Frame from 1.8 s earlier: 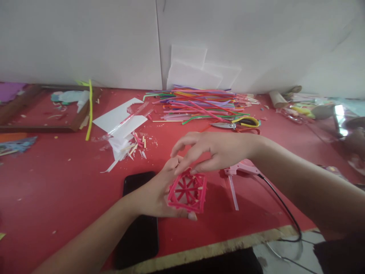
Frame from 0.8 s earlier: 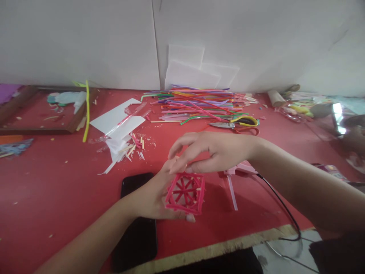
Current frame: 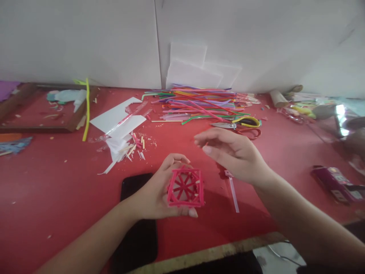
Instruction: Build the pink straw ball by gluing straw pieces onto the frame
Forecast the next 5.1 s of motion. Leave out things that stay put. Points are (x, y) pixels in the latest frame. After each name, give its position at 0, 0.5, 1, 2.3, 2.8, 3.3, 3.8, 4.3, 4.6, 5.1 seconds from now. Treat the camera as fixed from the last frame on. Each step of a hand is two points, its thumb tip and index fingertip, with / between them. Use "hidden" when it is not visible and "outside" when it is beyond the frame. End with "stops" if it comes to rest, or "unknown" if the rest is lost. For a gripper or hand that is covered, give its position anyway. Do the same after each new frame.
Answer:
pink straw and wooden stick frame: (186, 187) (189, 178) (187, 184) (187, 187) (187, 187) (187, 188) (188, 187) (185, 180) (181, 173) (181, 172)
left hand: (199, 224)/(197, 173) (197, 209)/(190, 158) (196, 215)/(195, 167) (197, 220)/(199, 172) (197, 220)/(198, 172) (197, 220)/(197, 171) (198, 220)/(198, 171) (199, 208)/(192, 169) (196, 196)/(185, 158) (195, 193)/(186, 158)
right hand: (203, 149)/(194, 142) (210, 175)/(201, 164) (207, 174)/(195, 166) (209, 167)/(208, 168) (204, 178)/(208, 164) (203, 179)/(211, 158) (206, 169)/(211, 154) (219, 158)/(220, 150) (222, 155)/(219, 151) (222, 159)/(221, 164)

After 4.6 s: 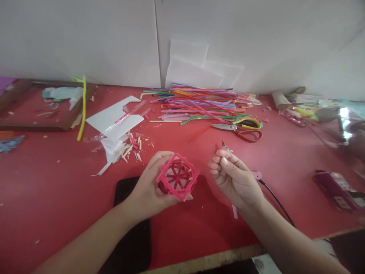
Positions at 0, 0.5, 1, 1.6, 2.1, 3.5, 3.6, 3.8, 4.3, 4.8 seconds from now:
pink straw and wooden stick frame: (178, 177) (178, 176) (177, 176) (175, 174) (173, 171) (176, 175) stops
pink hot glue gun: (227, 150) (227, 150) (227, 150) (227, 150) (227, 150) (227, 150) (227, 150) (227, 150) (227, 150) (262, 171)
left hand: (193, 202)/(183, 161) (192, 198)/(183, 161) (192, 196)/(183, 161) (188, 192)/(179, 158) (186, 186)/(175, 155) (184, 196)/(176, 156) (183, 197)/(175, 155) (184, 200)/(176, 155) (185, 200)/(177, 156) (185, 197)/(177, 156)
right hand: (222, 160)/(218, 155) (221, 164)/(220, 168) (220, 168)/(221, 156) (221, 161)/(220, 159) (217, 160)/(213, 147) (143, 127)/(131, 119) (151, 128)/(134, 118) (192, 119)/(193, 120) (247, 178)/(244, 158) (272, 176)/(265, 169)

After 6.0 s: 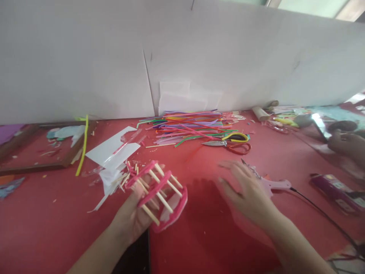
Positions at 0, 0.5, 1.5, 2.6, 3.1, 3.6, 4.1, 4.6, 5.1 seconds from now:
pink straw and wooden stick frame: (157, 195) (160, 186) (155, 179) (169, 184) (159, 183) (147, 183) (145, 183) (150, 176) (159, 178)
pink hot glue gun: (267, 184) (266, 180) (267, 175) stops
red and yellow handled scissors: (228, 143) (228, 143) (231, 133) (213, 169) (214, 168) (214, 170) (219, 177) (214, 171) (225, 182)
left hand: (145, 181)/(159, 169) (142, 191)/(162, 167) (164, 192)/(158, 168) (138, 197)/(150, 186) unknown
right hand: (224, 178)/(219, 167) (281, 185)/(269, 177) (239, 136)/(243, 128) (219, 179)/(213, 186) (225, 166)/(211, 187) (220, 164)/(210, 186) (217, 167)/(218, 186) (220, 161)/(219, 189) (211, 194)/(223, 184)

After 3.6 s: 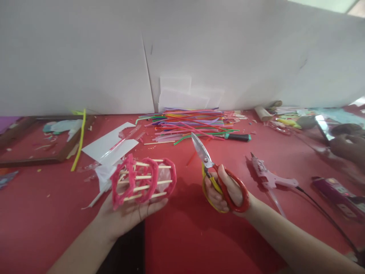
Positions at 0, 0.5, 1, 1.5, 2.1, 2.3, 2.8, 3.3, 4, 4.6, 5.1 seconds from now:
pink straw and wooden stick frame: (144, 181) (141, 181) (146, 174) (155, 176) (150, 176) (152, 177) (152, 179) (153, 179) (152, 178) (157, 182) (159, 185)
red and yellow handled scissors: (213, 170) (219, 179) (214, 172) (225, 184) (215, 176) (215, 176) (214, 176) (214, 177) (214, 183) (216, 174) (215, 175)
left hand: (139, 181)/(158, 167) (140, 177)/(159, 169) (139, 177)/(164, 174) (137, 171)/(146, 168) (161, 195)/(120, 178) (162, 199)/(124, 178) (163, 201)/(129, 183) (161, 198)/(137, 180) (161, 196)/(133, 172) (163, 202)/(130, 171) unknown
right hand: (219, 164)/(208, 186) (217, 167)/(217, 187) (220, 161)/(217, 190) (209, 195)/(222, 185) (211, 188)/(230, 187) (213, 188)/(231, 188) (212, 188)/(230, 187) (212, 185)/(233, 189) (215, 191)/(232, 197) (212, 181)/(230, 186) (213, 182)/(230, 187)

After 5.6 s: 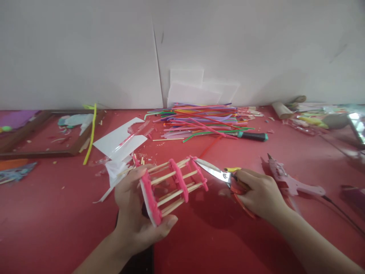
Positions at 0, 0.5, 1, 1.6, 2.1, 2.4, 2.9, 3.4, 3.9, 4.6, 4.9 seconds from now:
pink straw and wooden stick frame: (172, 188) (172, 188) (158, 174) (157, 167) (163, 174) (155, 166) (168, 173) (162, 172) (166, 178) (165, 179) (164, 184)
red and yellow handled scissors: (230, 180) (231, 182) (236, 174) (234, 177) (231, 182) (232, 181) (234, 183) (234, 180) (229, 179) (230, 180) (229, 183)
left hand: (172, 214)/(142, 172) (176, 212)/(147, 169) (144, 181)/(143, 153) (136, 168)/(149, 154) (143, 167)/(151, 157) (146, 166)/(161, 161) (143, 165)/(157, 161) (169, 199)/(146, 175) (170, 205)/(151, 185) (170, 204)/(147, 178) (172, 219)/(147, 174)
right hand: (224, 183)/(242, 191) (227, 184)/(242, 195) (225, 178)/(244, 186) (221, 182)/(239, 188) (219, 190)/(237, 192) (219, 190)/(239, 192) (219, 193)/(240, 193) (220, 190)/(244, 192) (219, 189)/(243, 191) (224, 186)/(247, 194) (221, 190)/(244, 197)

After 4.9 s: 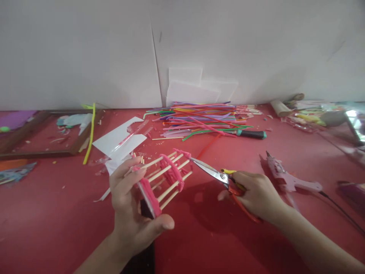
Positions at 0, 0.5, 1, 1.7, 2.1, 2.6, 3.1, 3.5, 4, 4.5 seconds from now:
pink straw and wooden stick frame: (163, 181) (163, 177) (167, 181) (171, 182) (171, 182) (173, 182) (169, 172) (176, 177) stops
red and yellow handled scissors: (228, 180) (228, 175) (230, 174) (231, 175) (231, 175) (229, 175) (233, 170) (232, 172) stops
left hand: (171, 215)/(147, 171) (160, 193)/(146, 170) (155, 201)/(141, 170) (157, 204)/(144, 168) (159, 204)/(147, 168) (166, 195)/(154, 161) (171, 191)/(170, 181) (168, 197)/(187, 205) (168, 195)/(192, 202) (169, 197)/(194, 205)
right hand: (220, 187)/(242, 194) (220, 182)/(238, 185) (226, 179)/(244, 185) (228, 177)/(243, 184) (227, 176)/(242, 184) (226, 178)/(240, 185) (223, 178)/(244, 182) stops

